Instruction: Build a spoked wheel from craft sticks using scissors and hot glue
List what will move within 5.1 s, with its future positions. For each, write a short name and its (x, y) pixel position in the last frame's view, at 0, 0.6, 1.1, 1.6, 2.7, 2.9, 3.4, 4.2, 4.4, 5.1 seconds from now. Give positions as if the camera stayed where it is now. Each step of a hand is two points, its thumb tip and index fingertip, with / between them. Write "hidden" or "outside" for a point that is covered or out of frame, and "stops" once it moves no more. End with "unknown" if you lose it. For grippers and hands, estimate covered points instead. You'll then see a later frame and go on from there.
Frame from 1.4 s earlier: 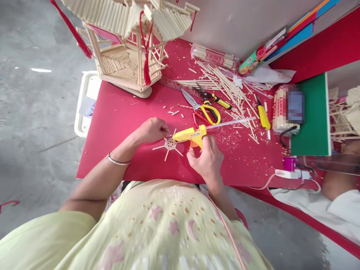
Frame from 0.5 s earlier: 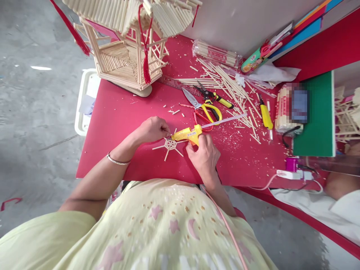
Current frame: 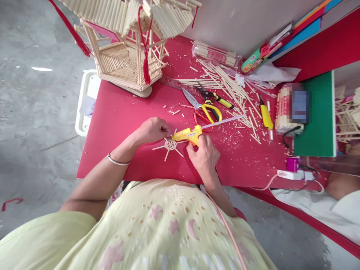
yellow hot glue gun: (190, 135) (189, 135) (189, 135) (189, 135) (195, 136) (195, 136) (195, 137) (211, 145) stops
right hand: (192, 143)/(197, 140) (192, 143)/(197, 139) (191, 143)/(197, 139) (192, 143)/(196, 140) (198, 144)/(202, 142) (197, 145)/(202, 142) (199, 145)/(202, 140) (210, 152)/(224, 147) (198, 156)/(200, 149) (177, 156)/(174, 151)

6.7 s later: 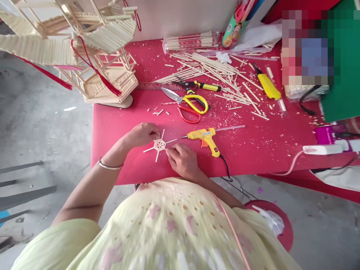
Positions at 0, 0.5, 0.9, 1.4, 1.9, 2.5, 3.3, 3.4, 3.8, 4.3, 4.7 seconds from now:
yellow hot glue gun: (204, 137) (204, 137) (204, 137) (204, 137) (204, 137) (204, 137) (204, 137) (204, 137) (202, 141) (187, 134) (187, 134)
left hand: (156, 136)/(158, 139) (158, 138)/(159, 139) (157, 138)/(158, 140) (155, 138)/(158, 141) (151, 134)/(154, 135) (149, 145)/(153, 142) (149, 146)/(151, 141) (148, 146)/(151, 143) (146, 144)/(148, 143) stops
right hand: (170, 154)/(166, 151) (170, 154)/(167, 152) (171, 154)/(167, 152) (171, 154)/(168, 153) (170, 153)/(166, 151) (170, 153)/(169, 150) (181, 155)/(178, 149) (198, 156)/(197, 147) (210, 156)/(211, 148) (193, 151)/(196, 142) (193, 152)/(196, 143)

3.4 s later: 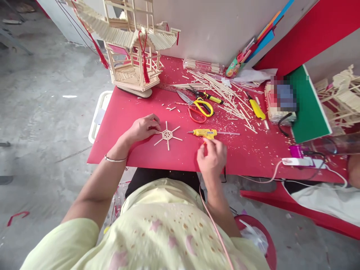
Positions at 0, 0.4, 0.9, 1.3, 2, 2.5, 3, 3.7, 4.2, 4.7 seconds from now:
yellow hot glue gun: (206, 134) (205, 138) (195, 128) (195, 128) (197, 128) (194, 128) (192, 127) stops
spoked craft stick wheel: (167, 135) (166, 132) (166, 132) (166, 131) (165, 131) (166, 131) (167, 123) (165, 120) stops
right hand: (203, 147)/(203, 139) (212, 151)/(212, 146) (200, 141)/(202, 136) (200, 142)/(202, 136) (200, 141)/(204, 135) (197, 141)/(201, 135) (194, 139)/(199, 133) stops

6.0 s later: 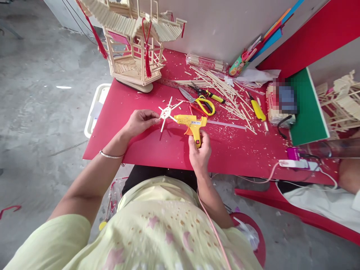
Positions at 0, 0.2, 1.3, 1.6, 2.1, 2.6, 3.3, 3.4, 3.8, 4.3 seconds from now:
yellow hot glue gun: (192, 124) (192, 124) (226, 133) stops
spoked craft stick wheel: (165, 113) (166, 114) (170, 130) (165, 115) (158, 103) (166, 105) (162, 103) (161, 104) (159, 100) (159, 104)
left hand: (161, 121)/(160, 119) (162, 122)/(160, 120) (163, 127)/(163, 128) (159, 117)/(158, 119) (148, 107)/(146, 107) (158, 108)/(156, 109) (157, 108)/(154, 108) stops
right hand: (192, 137)/(197, 130) (192, 137)/(197, 131) (227, 143)/(234, 137) (177, 142)/(185, 125) (124, 174)/(126, 148) (129, 175)/(125, 170) (171, 127)/(177, 128) (172, 126)/(179, 127) (171, 126)/(167, 127) (177, 134)/(173, 125)

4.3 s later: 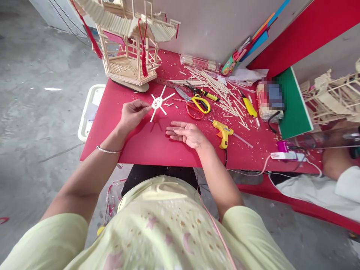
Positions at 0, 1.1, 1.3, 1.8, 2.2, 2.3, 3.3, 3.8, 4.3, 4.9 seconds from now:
spoked craft stick wheel: (157, 103) (145, 83) (150, 93) (154, 93) (148, 93) (144, 88) (169, 124) stops
left hand: (153, 108)/(150, 108) (138, 92)/(136, 92) (145, 98)/(142, 99) (146, 100)/(145, 100) (141, 98)/(140, 98) (140, 96)/(137, 97) (161, 121)/(161, 121) (152, 111)/(152, 115) (154, 114)/(157, 114) (151, 111)/(154, 110)
right hand: (175, 132)/(171, 124) (127, 159)/(121, 147) (133, 154)/(134, 140) (155, 122)/(163, 123) (154, 118)/(157, 118) (143, 126)/(150, 117) (193, 122)/(190, 124) (186, 122)/(183, 118) stops

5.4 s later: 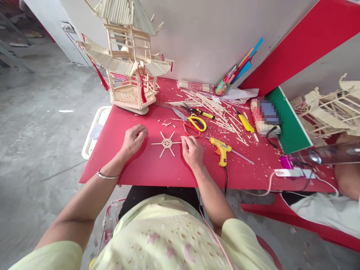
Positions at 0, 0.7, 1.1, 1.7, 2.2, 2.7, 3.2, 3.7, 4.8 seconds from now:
short wooden stick piece: (168, 124) (168, 125) (167, 125) (170, 134) (168, 134) (169, 136) stops
left hand: (145, 131)/(149, 135) (154, 133)/(152, 137) (152, 132)/(152, 132) (159, 140)/(158, 141) (168, 133)/(167, 134) (166, 134)/(168, 136) stops
right hand: (183, 140)/(181, 137) (158, 123)/(160, 128) (171, 125)/(170, 123) (172, 133)/(173, 135) (173, 134)/(172, 134) (176, 133)/(175, 134) (175, 136)/(172, 137) stops

